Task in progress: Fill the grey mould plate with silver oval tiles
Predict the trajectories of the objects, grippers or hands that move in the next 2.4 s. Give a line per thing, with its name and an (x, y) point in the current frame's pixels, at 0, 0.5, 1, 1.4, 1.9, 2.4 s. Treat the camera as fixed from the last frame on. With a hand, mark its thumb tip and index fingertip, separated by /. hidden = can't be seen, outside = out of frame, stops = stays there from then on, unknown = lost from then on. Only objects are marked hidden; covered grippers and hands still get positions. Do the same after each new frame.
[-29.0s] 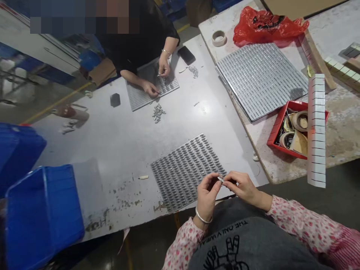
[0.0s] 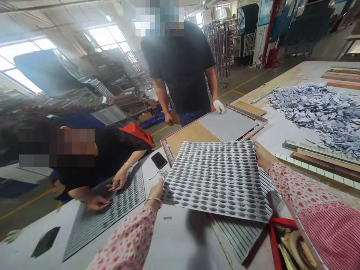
grey mould plate with oval tiles: (215, 177) (223, 171) (226, 172) (226, 170) (227, 169) (223, 161)
left hand: (163, 177)/(167, 184) (175, 159)/(175, 164) (180, 156)/(177, 156) (181, 156)/(181, 159) unknown

